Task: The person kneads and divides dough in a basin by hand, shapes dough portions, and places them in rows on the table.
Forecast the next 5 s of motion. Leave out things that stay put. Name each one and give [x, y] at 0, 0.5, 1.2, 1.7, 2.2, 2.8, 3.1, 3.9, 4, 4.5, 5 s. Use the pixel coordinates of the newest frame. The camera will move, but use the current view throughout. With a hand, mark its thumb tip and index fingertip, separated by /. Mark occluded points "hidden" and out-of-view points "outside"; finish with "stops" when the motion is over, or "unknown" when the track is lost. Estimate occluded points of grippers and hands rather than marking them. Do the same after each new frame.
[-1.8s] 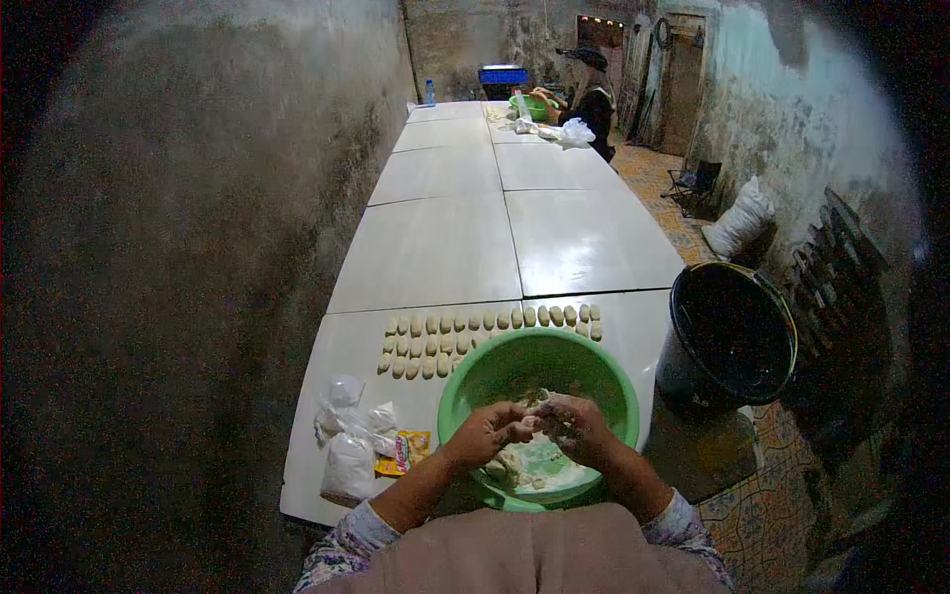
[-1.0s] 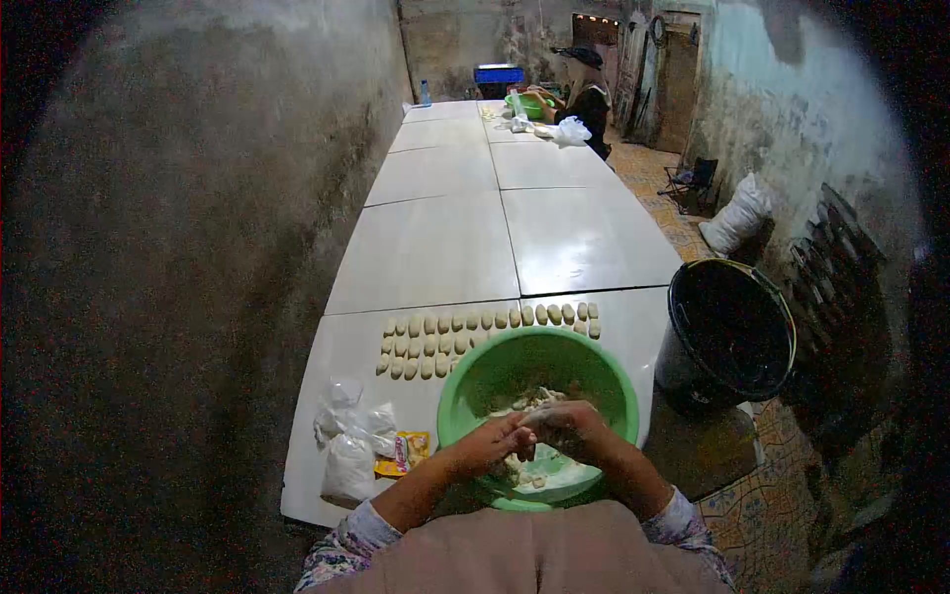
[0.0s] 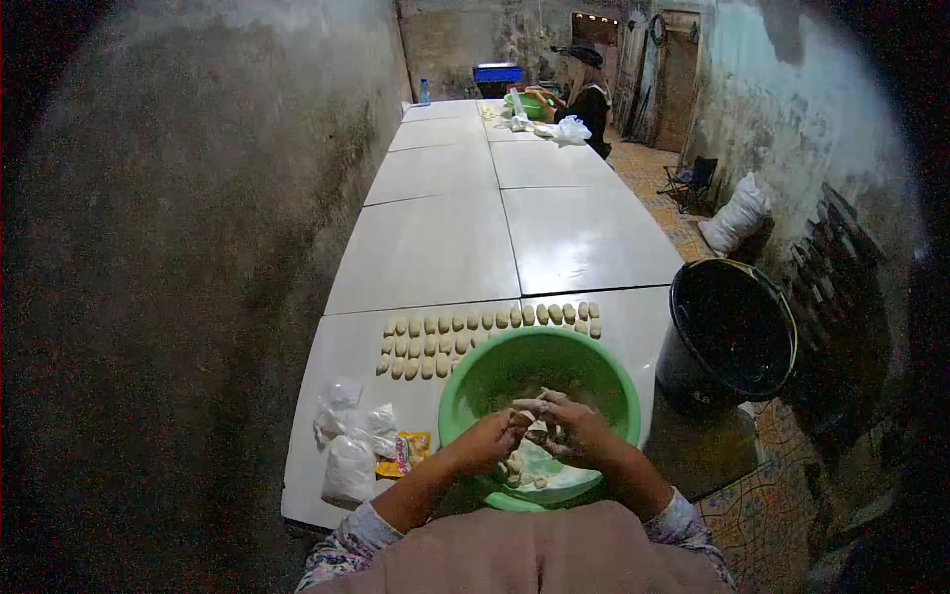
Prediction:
left hand: [525, 422]/[528, 419] [527, 425]/[527, 443] [528, 432]/[533, 438] [527, 420]/[528, 446] [518, 412]/[533, 429] [515, 413]/[527, 436] [519, 416]/[527, 429] [521, 419]/[532, 439] [527, 424]/[533, 437] [523, 423]/[525, 437] [531, 429]/[528, 450]
right hand: [533, 431]/[522, 402] [538, 423]/[530, 404] [532, 421]/[533, 409] [535, 427]/[531, 410] [534, 429]/[529, 414] [532, 427]/[526, 404] [532, 428]/[526, 406] [540, 432]/[532, 413] [536, 436]/[529, 413] [533, 423]/[531, 410] [537, 419]/[539, 421]

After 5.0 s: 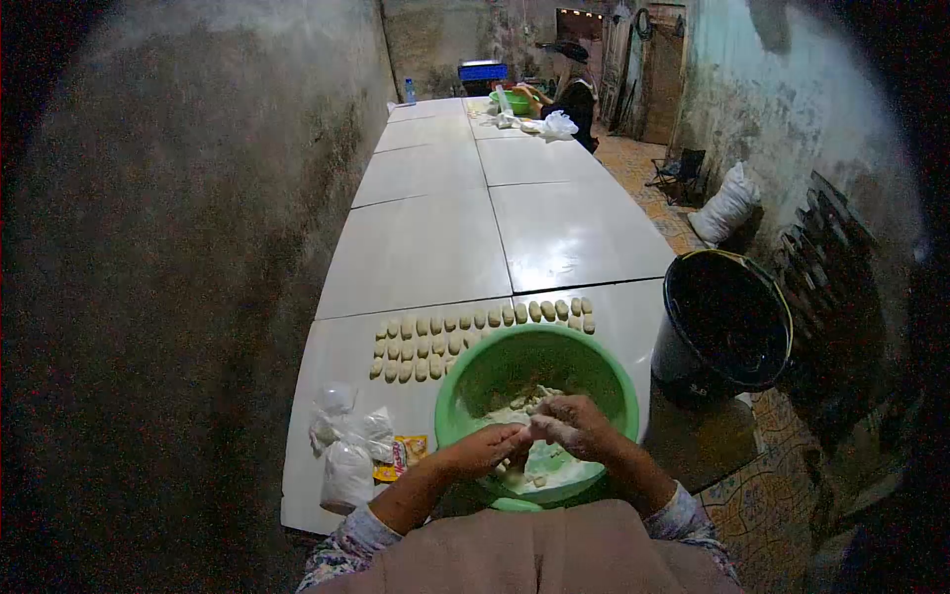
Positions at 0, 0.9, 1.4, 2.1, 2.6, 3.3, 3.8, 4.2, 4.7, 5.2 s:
small oval dough portion: [531, 428] [528, 427] [527, 427] [530, 423] [527, 423] [526, 422] [526, 414] [520, 411] [517, 405] [533, 422]
left hand: [529, 429]/[527, 450] [528, 425]/[524, 443] [523, 425]/[520, 446] [527, 422]/[529, 429] [528, 431]/[528, 433] [528, 423]/[527, 427] [521, 419]/[523, 418] [518, 417]/[518, 422] [522, 415]/[524, 411] [519, 421]/[527, 430]
right hand: [534, 419]/[537, 421] [537, 421]/[536, 423] [532, 436]/[526, 421] [536, 426]/[533, 411] [533, 432]/[528, 419] [534, 422]/[531, 414] [545, 406]/[537, 402] [541, 417]/[534, 402] [537, 414]/[526, 387] [531, 428]/[528, 408]

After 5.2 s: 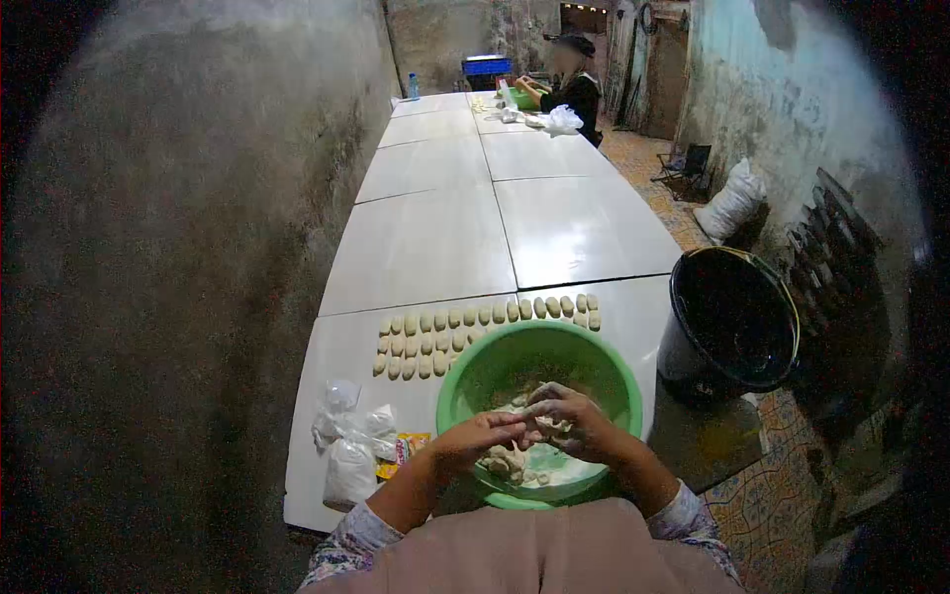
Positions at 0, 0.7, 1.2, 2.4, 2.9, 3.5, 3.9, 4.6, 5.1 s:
small oval dough portion: [537, 423] [534, 423] [530, 423] [529, 419] [533, 419] [529, 416] [527, 402] [524, 403] [531, 416]
left hand: [523, 422]/[531, 431] [528, 424]/[521, 384] [530, 426]/[519, 382] [518, 416]/[508, 372] [523, 415]/[512, 379] [525, 418]/[508, 377] [517, 406]/[500, 371] [515, 401]/[523, 389] [528, 420]/[526, 409]
right hand: [535, 430]/[532, 409] [534, 440]/[530, 425] [536, 424]/[537, 416] [536, 423]/[546, 356] [533, 429]/[534, 367] [537, 416]/[543, 363] [546, 399]/[546, 359] [532, 418]/[537, 360] [540, 423]/[544, 409]

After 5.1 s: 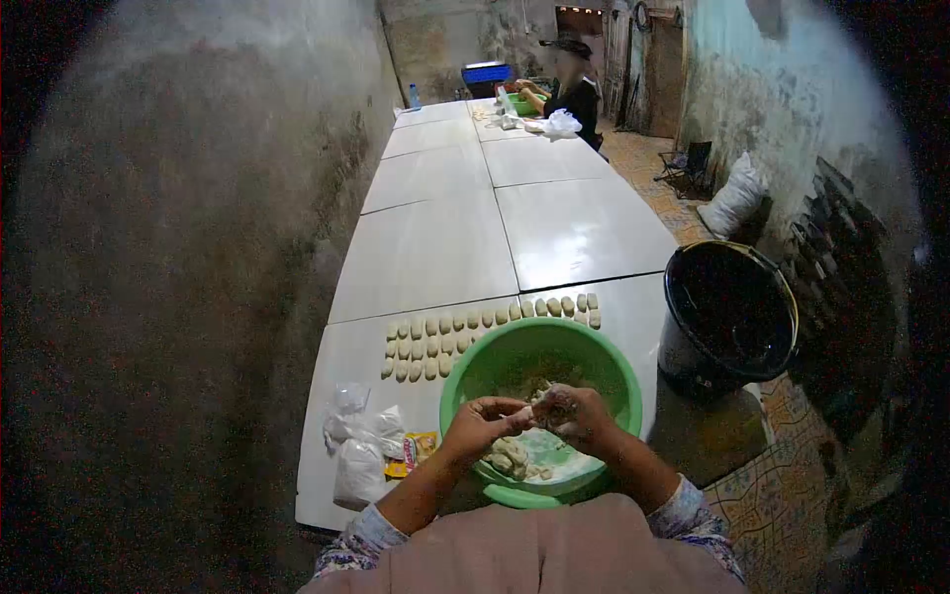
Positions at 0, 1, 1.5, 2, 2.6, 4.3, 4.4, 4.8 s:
green plastic basin: [540, 408] [525, 432] [502, 427] [491, 426] [478, 427] [536, 411] stops
small oval dough portion: [530, 413] [549, 423] [615, 335] [585, 346] [547, 344] [496, 296] stops
left hand: [527, 416]/[526, 406] [484, 439]/[462, 394] [445, 442]/[445, 410] [410, 449]/[406, 433] [403, 463]/[393, 445] [476, 448]/[443, 428] stops
right hand: [539, 419]/[543, 406] [545, 423]/[541, 411] [619, 329]/[617, 320] [586, 339]/[588, 332] [531, 348]/[537, 343] [493, 299]/[499, 296] stops

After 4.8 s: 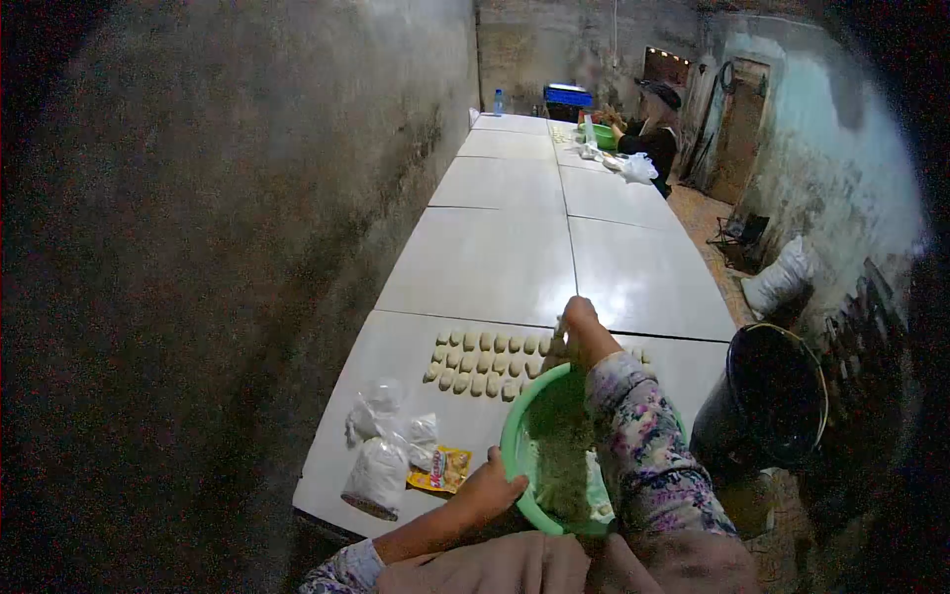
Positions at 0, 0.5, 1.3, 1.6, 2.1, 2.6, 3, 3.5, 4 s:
green plastic basin: [589, 448] [584, 459] [576, 478] stops
rough lump of dough: hidden hidden hidden [534, 498] [568, 458] [566, 461] [567, 460] [575, 456] [565, 461]
left hand: [524, 476]/[490, 450] [510, 477]/[480, 454] [548, 471]/[555, 454] [539, 457]/[547, 449] [571, 431]/[574, 445] [561, 447]/[561, 440] [571, 458]/[569, 446] [572, 464]/[570, 444] [558, 455]/[562, 452]
right hand: [559, 319]/[568, 317] [589, 406]/[574, 388] [550, 494]/[542, 482] [554, 517]/[528, 502] [579, 451]/[571, 444] [571, 458]/[571, 451] [572, 458]/[568, 447] [576, 449]/[581, 439] [566, 461]/[573, 453]

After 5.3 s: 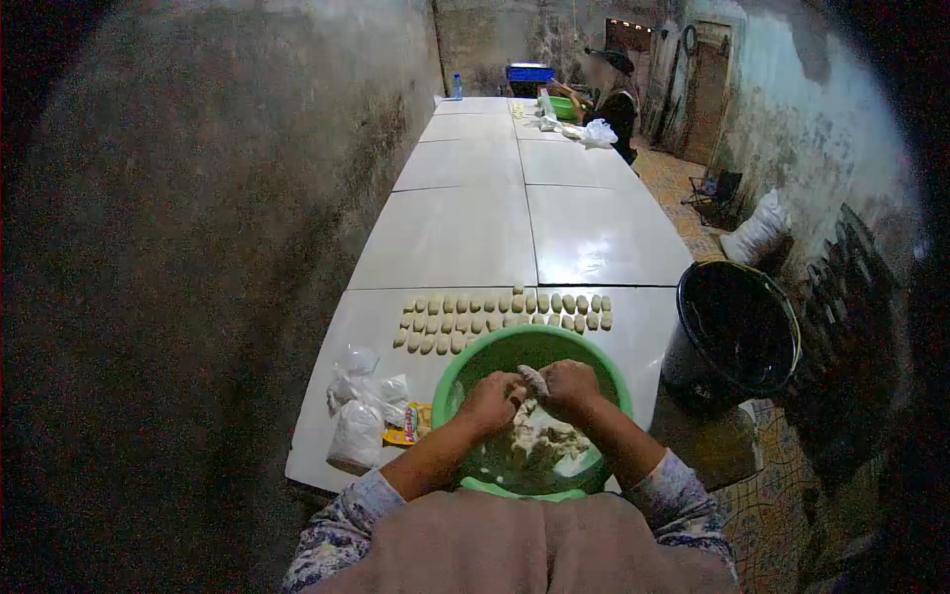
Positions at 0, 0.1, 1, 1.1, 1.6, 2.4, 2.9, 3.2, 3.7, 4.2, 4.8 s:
left hand: [521, 391]/[520, 382] [519, 388]/[519, 378] [515, 372]/[527, 370] [517, 374]/[523, 376] [514, 374]/[528, 364] [525, 388]/[525, 395] [520, 381]/[521, 391] [512, 382]/[515, 383] [514, 385]/[514, 392] [505, 364]/[502, 376] [511, 367]/[502, 391]
right hand: [524, 376]/[541, 386] [527, 381]/[537, 381] [526, 384]/[528, 358] [523, 389]/[521, 363] [527, 387]/[525, 368] [532, 390]/[525, 373] [527, 388]/[524, 375] [521, 389]/[527, 381] [526, 410]/[517, 397] [532, 372]/[531, 384] [526, 399]/[524, 374]

